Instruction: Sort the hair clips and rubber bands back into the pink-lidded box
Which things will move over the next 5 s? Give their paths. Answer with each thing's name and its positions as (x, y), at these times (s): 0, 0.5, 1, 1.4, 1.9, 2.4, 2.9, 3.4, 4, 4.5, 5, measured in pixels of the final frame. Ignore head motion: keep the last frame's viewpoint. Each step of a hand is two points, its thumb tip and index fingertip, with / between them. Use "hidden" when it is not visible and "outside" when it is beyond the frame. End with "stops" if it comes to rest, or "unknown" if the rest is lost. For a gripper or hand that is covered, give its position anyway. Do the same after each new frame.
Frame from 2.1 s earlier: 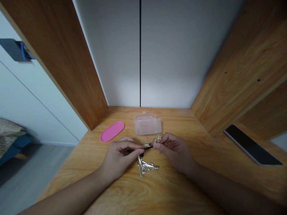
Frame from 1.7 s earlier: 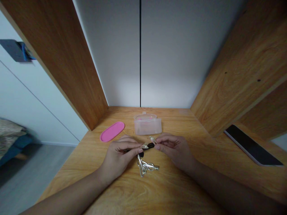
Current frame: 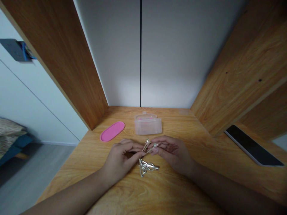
small gold hair clip: (146, 145) (148, 148) (136, 134) (134, 131) (138, 135) (142, 132) stops
small gold hair clip: (153, 147) (151, 150) (140, 134) (139, 131) (141, 137) (145, 134) stops
clear plastic box with pink handle: (148, 125) (148, 125) (148, 125) (147, 128) (145, 129) (145, 130) (147, 128) stops
metal bow hair clip: (142, 167) (142, 167) (142, 167) (142, 167) (142, 167) (142, 167) (142, 167) (142, 167) (143, 168) (145, 164) (142, 155)
metal bow hair clip: (152, 167) (152, 167) (152, 167) (152, 167) (152, 167) (152, 167) (152, 167) (152, 167) (153, 167) (162, 160) (156, 145)
left hand: (145, 153)/(146, 151) (145, 154)/(146, 151) (138, 141)/(134, 137) (136, 139)/(130, 133) (134, 135)/(131, 128) (130, 137)/(132, 133) (133, 142)/(139, 140) (138, 165)/(147, 159) (139, 170)/(144, 165) (146, 166)/(146, 165) (139, 158)/(147, 157)
right hand: (153, 151)/(150, 143) (153, 152)/(152, 144) (158, 134)/(159, 117) (159, 137)/(155, 132) (159, 138)/(154, 138) (160, 135)/(157, 134) (161, 135)/(159, 133) (164, 146)/(160, 146) (156, 167)/(158, 167) (168, 152)/(170, 160) (163, 148)/(162, 148)

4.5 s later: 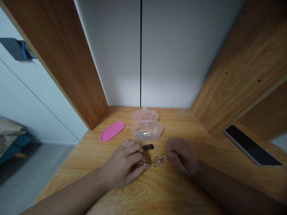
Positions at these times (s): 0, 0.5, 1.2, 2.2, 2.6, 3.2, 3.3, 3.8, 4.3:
metal bow hair clip: (144, 164) (141, 155) (149, 155) (139, 147) (132, 142) (134, 142) (134, 139) (140, 142) (142, 147)
metal bow hair clip: (161, 159) (156, 145) (161, 155) (156, 149) (153, 144) (151, 140) (151, 139) (149, 141) (150, 145)
left hand: (146, 166)/(146, 165) (139, 157)/(147, 156) (142, 156)/(149, 156) (139, 151)/(143, 150) (132, 146)/(135, 147) (135, 144)/(140, 146) (137, 144)/(140, 148) (141, 148)/(144, 152) (143, 152)/(143, 150)
right hand: (168, 151)/(169, 159) (162, 147)/(161, 148) (164, 150)/(155, 146) (153, 152)/(149, 153) (151, 149)/(149, 150) (153, 147)/(150, 152) (152, 147)/(150, 152) (150, 147)/(153, 157) (150, 150)/(155, 159)

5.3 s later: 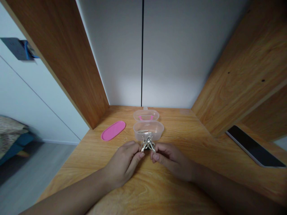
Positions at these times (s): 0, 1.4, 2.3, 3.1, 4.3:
metal bow hair clip: (145, 145) (144, 144) (136, 133) (136, 129) (143, 133)
metal bow hair clip: (151, 145) (151, 141) (156, 134) (161, 126) (148, 133)
left hand: (144, 152)/(142, 160) (142, 151)/(140, 161) (139, 142)/(135, 154) (134, 134)/(135, 142) (133, 152)/(137, 146)
right hand: (152, 156)/(155, 163) (152, 148)/(157, 162) (157, 142)/(158, 155) (169, 128)/(163, 121) (163, 134)/(158, 128)

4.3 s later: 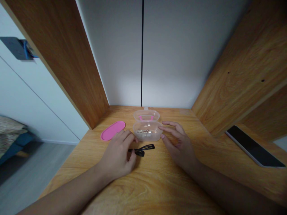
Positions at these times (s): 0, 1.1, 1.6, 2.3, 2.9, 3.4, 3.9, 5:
black snap hair clip: (139, 153) (143, 147) (143, 143) (146, 153) (151, 154) (146, 156) (150, 151) (143, 143)
black snap hair clip: (148, 147) hidden (147, 161) (150, 148) (154, 149) (155, 158) (155, 154) (160, 140)
left hand: (133, 152)/(137, 146) (139, 153)/(141, 150) (137, 147)/(140, 140) (137, 151)/(152, 148) (144, 157)/(154, 154) (146, 158)/(150, 155) (145, 154)/(147, 156) (144, 151)/(147, 153)
right hand: (163, 134)/(158, 128) (155, 154)/(148, 151) (156, 156)/(149, 158) (156, 158)/(151, 158) (161, 159)/(156, 158) (152, 163)/(153, 158) (162, 156)/(159, 156) (163, 141)/(157, 145)

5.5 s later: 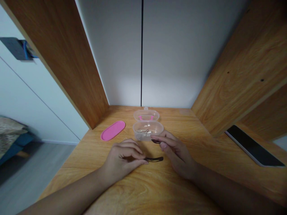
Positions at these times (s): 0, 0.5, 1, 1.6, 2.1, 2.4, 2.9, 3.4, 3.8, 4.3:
black snap hair clip: (154, 159) (153, 162) (152, 158) (143, 143) (142, 139) (142, 139) (145, 144) (147, 146) (149, 148) (150, 147)
black snap hair clip: (156, 141) (153, 149) (159, 154) (158, 146) (156, 138) (157, 140) (156, 147) (150, 154) (150, 149) (151, 147)
left hand: (147, 163)/(145, 162) (144, 158)/(146, 153) (145, 156)/(147, 154) (146, 153)/(140, 140) (144, 150)/(145, 150) (145, 154)/(147, 149) (144, 151)/(141, 147) (144, 151)/(146, 150) (145, 152)/(150, 152) (145, 153)/(150, 149)
right hand: (161, 144)/(150, 138) (155, 148)/(153, 148) (152, 157)/(154, 158) (152, 149)/(156, 149) (153, 146)/(153, 138) (152, 149)/(152, 141) (154, 148)/(153, 133) (156, 150)/(152, 149) (156, 146)/(156, 138) (155, 147)/(155, 147)

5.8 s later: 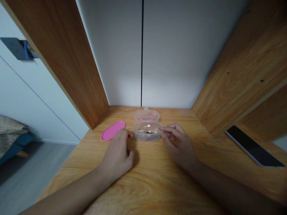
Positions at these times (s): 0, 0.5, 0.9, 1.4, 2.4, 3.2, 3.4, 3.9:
left hand: (127, 150)/(133, 138) (132, 150)/(136, 147) (138, 154)/(143, 155) (138, 151)/(142, 152) (125, 151)/(120, 154) (131, 155)/(130, 149) (130, 154)/(130, 151) (130, 156)/(136, 154)
right hand: (163, 133)/(158, 129) (164, 134)/(158, 131) (164, 135)/(158, 133) (159, 153)/(152, 153) (157, 159)/(159, 158) (158, 159)/(162, 159) (157, 158)/(159, 160) (156, 158)/(158, 160)

